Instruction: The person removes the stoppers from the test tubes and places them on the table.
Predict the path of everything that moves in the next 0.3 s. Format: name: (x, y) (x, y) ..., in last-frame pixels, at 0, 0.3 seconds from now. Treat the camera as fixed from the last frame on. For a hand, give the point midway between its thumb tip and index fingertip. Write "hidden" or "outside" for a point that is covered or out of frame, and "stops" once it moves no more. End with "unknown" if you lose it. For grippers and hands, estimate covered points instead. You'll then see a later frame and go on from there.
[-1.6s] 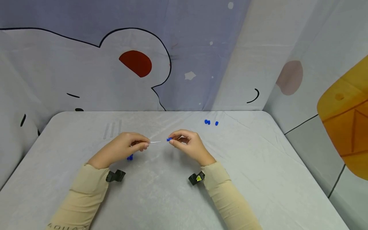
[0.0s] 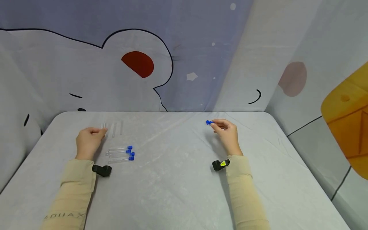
right hand: (209, 122) (219, 122)

